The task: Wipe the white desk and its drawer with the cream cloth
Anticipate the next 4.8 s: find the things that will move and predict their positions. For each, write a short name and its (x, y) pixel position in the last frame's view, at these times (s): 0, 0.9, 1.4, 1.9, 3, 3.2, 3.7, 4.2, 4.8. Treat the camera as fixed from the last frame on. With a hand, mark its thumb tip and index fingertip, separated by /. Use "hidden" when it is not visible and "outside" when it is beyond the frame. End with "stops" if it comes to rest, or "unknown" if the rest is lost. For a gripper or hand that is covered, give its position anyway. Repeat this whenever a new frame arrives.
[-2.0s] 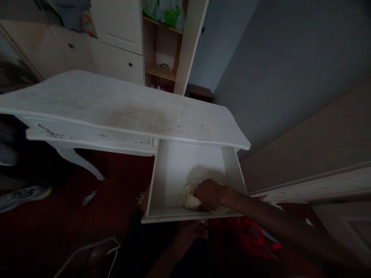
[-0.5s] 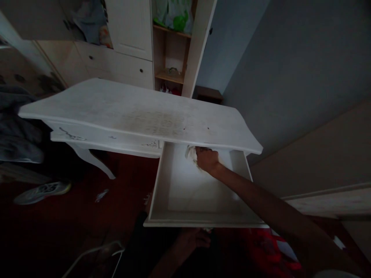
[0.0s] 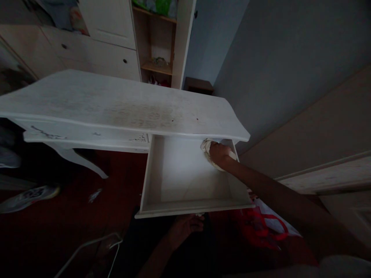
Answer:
cream cloth: (212, 152) (205, 190) (166, 195) (186, 153) (211, 118) stops
white desk drawer: (193, 176) (195, 175) (197, 175) (197, 180) (192, 175) (192, 174) (197, 174) (197, 166) (196, 156)
left hand: (193, 214)/(199, 216) (193, 215)/(198, 215) (194, 215)/(200, 216) (193, 215)/(200, 216) (191, 212)/(197, 213) (191, 212)/(197, 214) (198, 213)/(202, 214) (199, 193)/(202, 200) (201, 169)/(202, 174)
right hand: (215, 148)/(216, 146) (211, 193)/(208, 192) (162, 196)/(160, 190) (187, 148)/(186, 144) (236, 116)/(230, 120) (234, 116)/(229, 122) (232, 117)/(229, 121) (232, 120)/(228, 122) (232, 121)/(227, 123)

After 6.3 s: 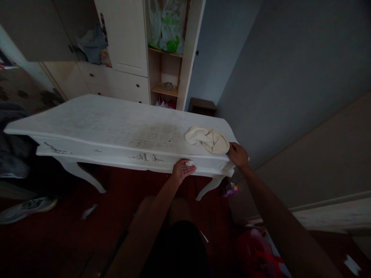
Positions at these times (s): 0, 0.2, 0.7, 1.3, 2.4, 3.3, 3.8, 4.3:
white desk drawer: (188, 162) (188, 162) (189, 161) (189, 161) (189, 161) (189, 162) (190, 173) (189, 190)
left hand: (188, 161)/(190, 161) (187, 162)/(190, 162) (188, 161)/(188, 161) (188, 162)/(189, 162) (182, 131)/(180, 128) (176, 134)/(178, 134) stops
right hand: (229, 144)/(225, 144) (228, 144)/(225, 144) (227, 149)/(221, 145) (225, 150)/(222, 144) (240, 155)/(236, 151) (190, 161)/(185, 165) (190, 178)/(184, 186) (189, 217)/(180, 228)

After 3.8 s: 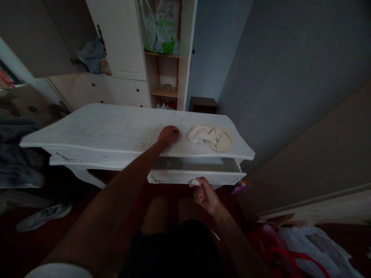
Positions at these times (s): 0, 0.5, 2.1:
white desk drawer: (195, 171) (196, 188) (196, 200)
left hand: (177, 132)/(180, 133) (176, 132)/(180, 133) (220, 149)/(216, 135)
right hand: (196, 177)/(191, 185) (197, 215)/(189, 227) (185, 237)/(182, 229)

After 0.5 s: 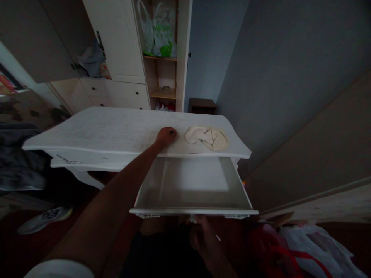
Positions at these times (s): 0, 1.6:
white desk drawer: (193, 188) (194, 199)
left hand: (174, 133)/(178, 133) (217, 149)/(212, 135)
right hand: (195, 214)/(187, 225) (184, 236)/(181, 229)

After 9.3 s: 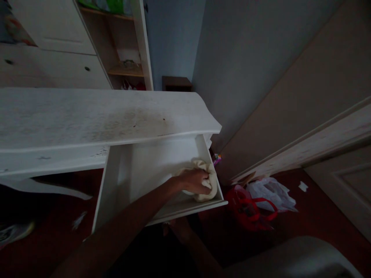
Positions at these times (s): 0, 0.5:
left hand: (207, 192)/(206, 187) (202, 198)/(204, 197)

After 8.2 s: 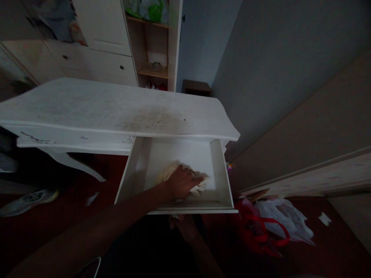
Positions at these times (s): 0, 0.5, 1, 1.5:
cream cloth: (184, 180) (195, 175) (196, 176) (179, 170)
left hand: (192, 191)/(204, 178) (205, 196)/(207, 197) (211, 200)/(210, 201) (188, 182)/(196, 183)

